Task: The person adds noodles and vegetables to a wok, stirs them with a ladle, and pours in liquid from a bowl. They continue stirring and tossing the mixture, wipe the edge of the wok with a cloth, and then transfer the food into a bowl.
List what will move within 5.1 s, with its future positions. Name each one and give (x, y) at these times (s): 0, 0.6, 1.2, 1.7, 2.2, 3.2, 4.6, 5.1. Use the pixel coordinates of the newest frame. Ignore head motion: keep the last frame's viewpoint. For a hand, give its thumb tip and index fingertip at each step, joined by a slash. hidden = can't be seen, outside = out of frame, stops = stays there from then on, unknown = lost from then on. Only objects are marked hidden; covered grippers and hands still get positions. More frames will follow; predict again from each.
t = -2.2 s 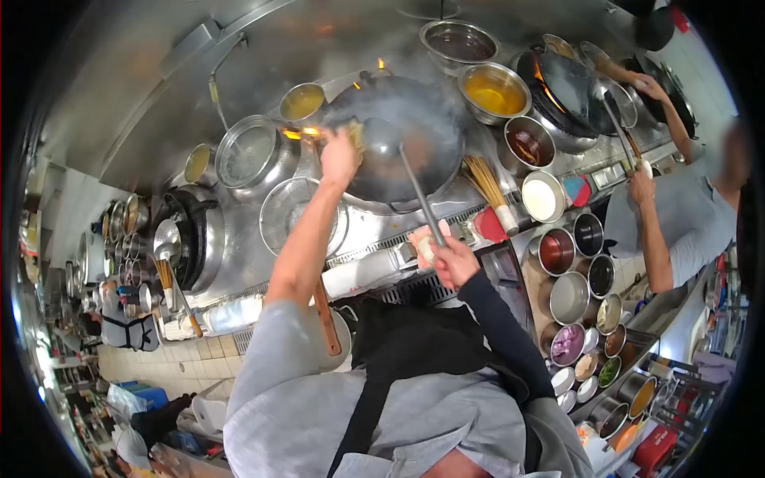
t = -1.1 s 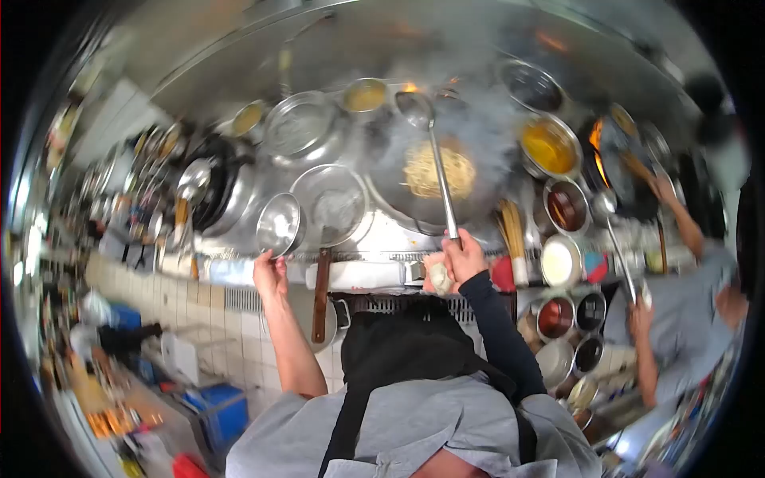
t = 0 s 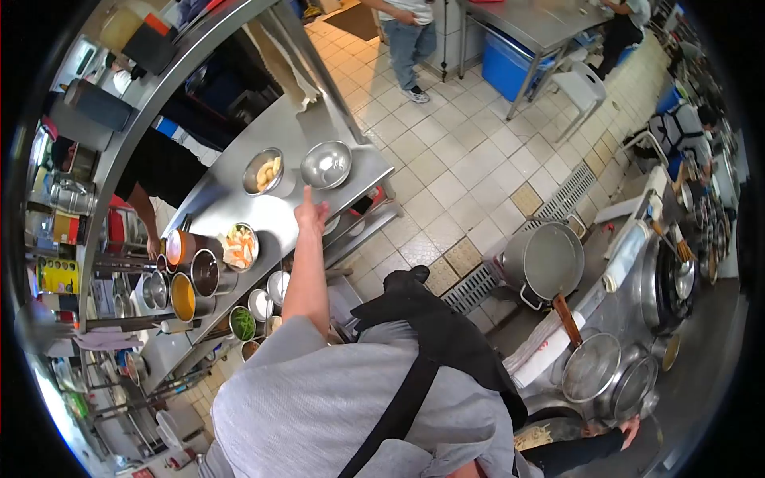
long steel ladle: hidden (602, 451) (526, 470) (523, 465) outside (511, 471) (613, 395) (610, 371)
steel bowl for yellow slices: (263, 171) (268, 173) (292, 179) (557, 243) (558, 449) (579, 438) (323, 194) (301, 130)
left hand: (305, 191)/(313, 199) (264, 191)/(258, 188) (339, 209)/(338, 202) (556, 253)/(560, 240) (558, 449)/(560, 445) (578, 442)/(579, 436) (297, 210)/(297, 212) (256, 236)/(267, 235)
right hand: (634, 423)/(639, 419) (577, 470)/(581, 465) (507, 452)/(498, 451) (481, 462)/(483, 466) (467, 458)/(469, 458) (466, 451)/(467, 451) (626, 370)/(619, 373) (620, 339)/(615, 342)

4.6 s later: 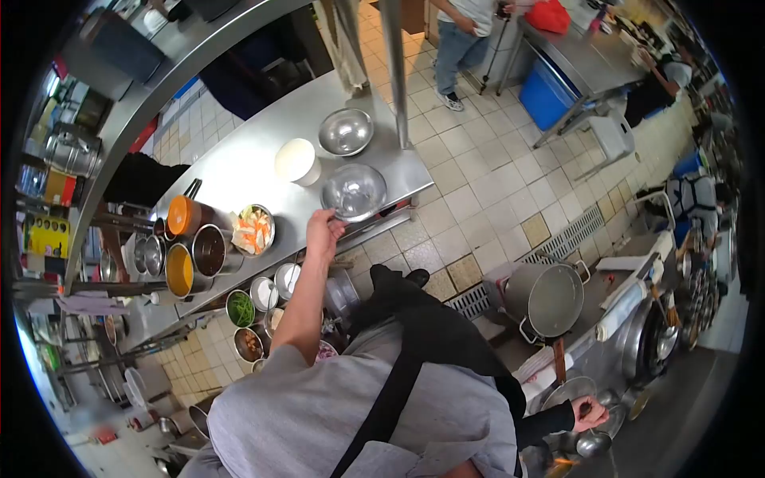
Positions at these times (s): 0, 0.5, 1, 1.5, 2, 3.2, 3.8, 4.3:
long steel ladle: (592, 437) (597, 423) (585, 429) (574, 451) (585, 436) (485, 473) (472, 467) outside
steel bowl for yellow slices: (354, 192) (342, 117) stops
steel vegetable bowl: (252, 229) (252, 229) (295, 224) (479, 225) (600, 317) outside outside outside
left hand: (332, 210)/(332, 212) (274, 223)/(286, 223) (318, 237)/(316, 235) (440, 224)/(441, 222) (569, 289)/(565, 288) outside outside (559, 466)/(560, 462)
right hand: (607, 418)/(600, 420) (610, 394)/(605, 395) (590, 406)/(594, 397) (576, 444)/(569, 443) (582, 446)/(580, 446) (497, 469)/(495, 469) (457, 466)/(454, 467) (467, 477)/outside

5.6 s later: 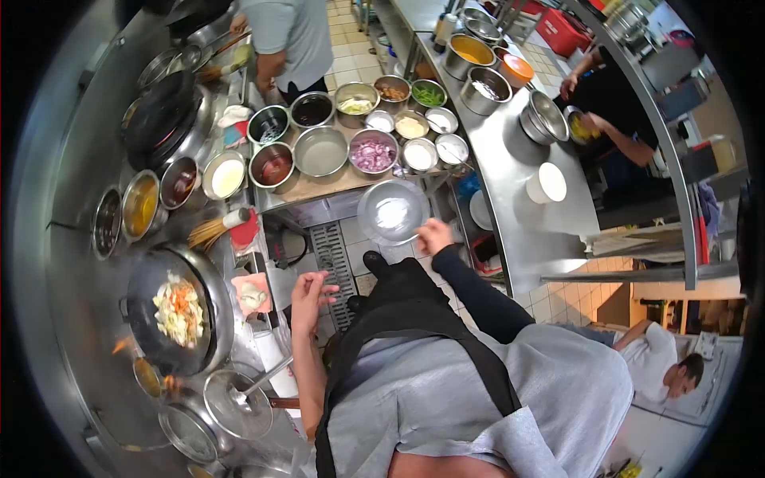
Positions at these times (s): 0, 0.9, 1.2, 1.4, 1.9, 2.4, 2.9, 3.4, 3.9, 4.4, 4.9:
steel vegetable bowl: (393, 212) (514, 158) hidden hidden hidden hidden hidden hidden hidden hidden hidden
left hand: (319, 276)/(322, 278) (291, 330)/(295, 329) (281, 361)/(285, 361) (292, 369)/(296, 368) (256, 339)/(261, 340) (219, 301)/(197, 317) (208, 301)/(197, 311) (222, 305)/(200, 312) (276, 337)/(273, 344) (420, 347)/(424, 348) (404, 359)/(405, 358)
right hand: (417, 229)/(423, 234) (329, 259)/(332, 260) (301, 262)/(295, 261) (286, 258)/(281, 255) (290, 246)/(281, 249) (292, 251)/(291, 250) (294, 253)/(292, 252) (294, 253)/(290, 251) (293, 254)/(288, 251) (301, 252)/(297, 248) (292, 253)/(290, 251)

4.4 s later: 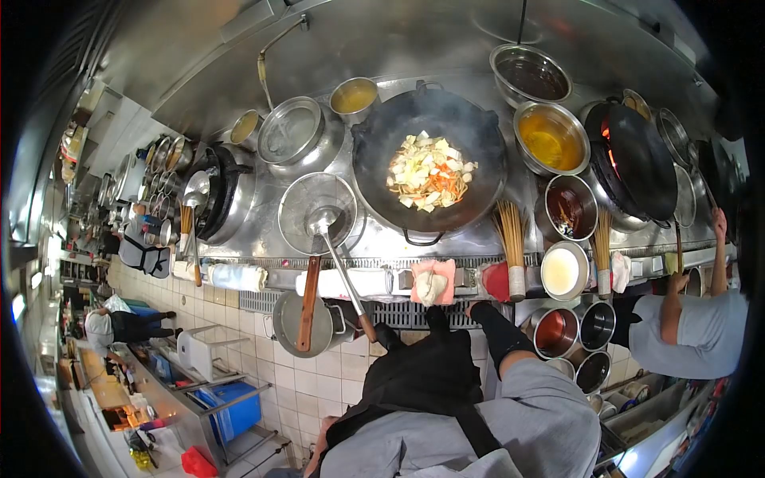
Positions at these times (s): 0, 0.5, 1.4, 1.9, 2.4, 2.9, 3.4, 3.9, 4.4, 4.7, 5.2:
long steel ladle: (337, 263) (337, 263) (337, 263) (337, 263) (337, 263) (337, 263) (337, 263) (333, 260) (309, 122) (306, 130) (295, 113)
pale gray wiping cloth: hidden hidden hidden (432, 321) (430, 322) (434, 318) (418, 324) (379, 328) hidden hidden hidden
left hand: (342, 417)/(341, 417) (336, 400)/(335, 399) (352, 338)/(348, 331) (428, 258)/(427, 244) (443, 266)/(433, 244) (421, 303)/(416, 295) (414, 322)/(410, 323) (396, 351)/(396, 350) (321, 392)/(323, 392) (326, 391)/(330, 392) (305, 376)/(307, 376)
right hand: (467, 312)/(472, 304) (467, 312)/(470, 307) (439, 313)/(439, 313) (441, 316)/(448, 321) (436, 317)/(444, 318) (441, 318)/(438, 313) (422, 338)/(422, 338) (347, 312)/(356, 311) (295, 184)/(300, 187) (312, 167)/(321, 163) (290, 124)/(285, 133)

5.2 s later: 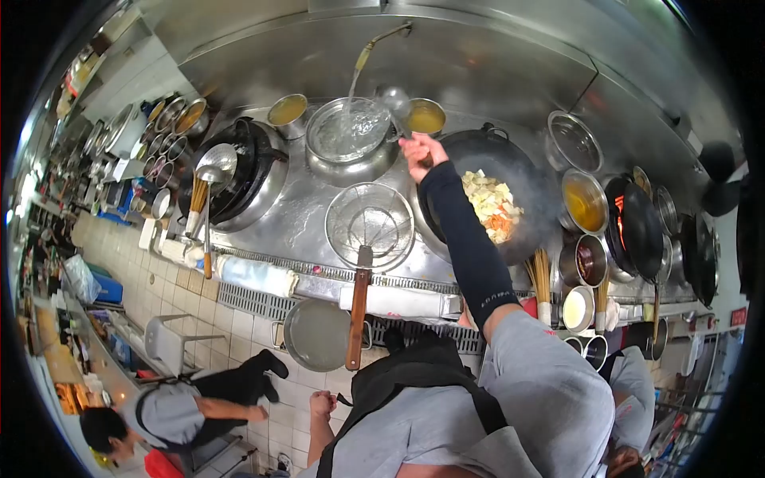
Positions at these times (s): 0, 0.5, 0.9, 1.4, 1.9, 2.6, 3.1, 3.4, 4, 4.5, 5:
long steel ladle: (398, 119) (382, 138) (366, 140) (399, 140) (522, 215) (416, 99) (369, 154) (416, 106) (374, 162) (415, 225) (419, 209)
swivel faucet spout: (373, 42) (373, 42) (373, 42) (373, 42) (373, 42) (373, 43) (359, 21) stops
left hand: (328, 393)/(330, 392) (335, 392)/(337, 392) (338, 391)/(340, 391) (336, 390)/(339, 392) (331, 369)/(334, 370) (331, 383)/(334, 386) (337, 404)/(339, 408) (327, 390)/(328, 390) (333, 396)/(336, 398) (322, 370)/(326, 373) (351, 323)/(357, 326)
right hand: (414, 134)/(404, 140) (395, 168)/(400, 174) (387, 153)/(393, 159) (429, 170)/(419, 175) (535, 274)/(537, 276) (437, 142)/(416, 142) (384, 170)/(385, 176) (424, 128)/(414, 133) (374, 185)/(380, 190) (417, 279)/(420, 277) (440, 277)/(443, 258)

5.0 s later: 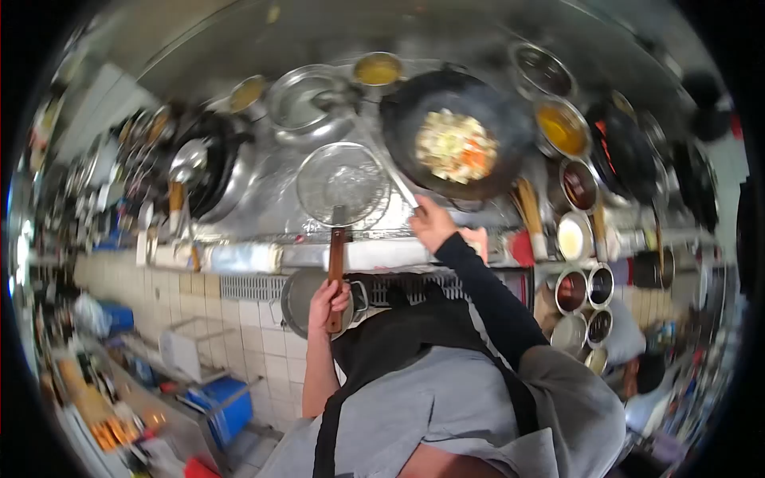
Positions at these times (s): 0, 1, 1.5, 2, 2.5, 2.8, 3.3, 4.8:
long steel ladle: (375, 152) (338, 116) (424, 179) (583, 258) (600, 284) (597, 252) (406, 236) (361, 245)
left hand: (332, 282)/(338, 283) (335, 278)/(338, 278) (340, 287)/(353, 290) (354, 348)/(356, 349) (381, 345)/(379, 345) (373, 371)/(372, 372) (351, 382)/(350, 381) (377, 352)/(378, 354)
right hand: (412, 218)/(413, 198) (345, 147)/(348, 151) (469, 242)/(455, 240) (592, 333)/(585, 323) (587, 343)/(588, 337) (577, 335)/(579, 320) (455, 322)/(445, 313) (490, 318)/(492, 316)

